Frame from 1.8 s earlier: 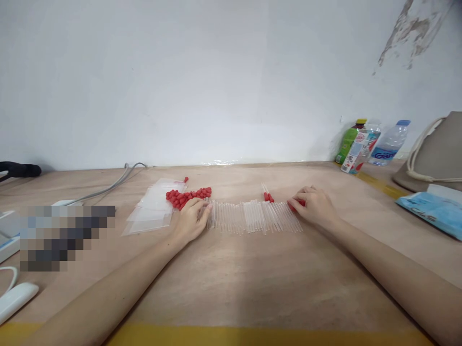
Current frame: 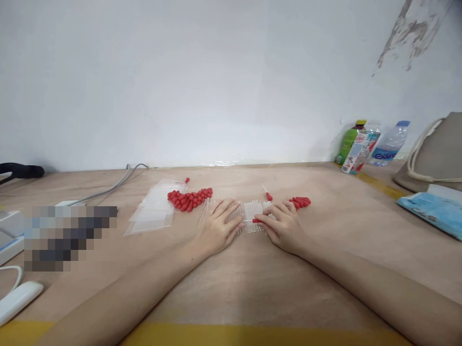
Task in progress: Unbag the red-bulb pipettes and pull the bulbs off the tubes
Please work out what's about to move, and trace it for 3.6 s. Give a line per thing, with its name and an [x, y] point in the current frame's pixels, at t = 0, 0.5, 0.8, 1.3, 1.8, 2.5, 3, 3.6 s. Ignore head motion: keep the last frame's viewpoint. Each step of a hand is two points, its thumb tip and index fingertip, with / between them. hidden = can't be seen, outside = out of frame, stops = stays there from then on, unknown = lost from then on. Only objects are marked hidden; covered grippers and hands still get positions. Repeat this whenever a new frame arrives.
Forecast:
clear pipette tube: [245, 221] [244, 224] [244, 228] [245, 231] [245, 228] [209, 210] stops
red rubber bulb: [256, 220] [253, 225] [254, 229] [254, 233] [258, 229] [308, 189] [304, 198] hidden
left hand: [241, 225]/[246, 217] [242, 225]/[247, 223] [241, 229]/[246, 227] [240, 233]/[246, 232] [231, 229]/[238, 228] [208, 209]/[212, 203] [211, 205]/[211, 206] [210, 205]/[212, 205]
right hand: [261, 220]/[255, 218] [256, 224]/[249, 225] [257, 229]/[251, 229] [264, 235]/[253, 232] [275, 234]/[261, 233] [311, 192]/[309, 189] [301, 193]/[302, 197] [274, 191]/[280, 197]

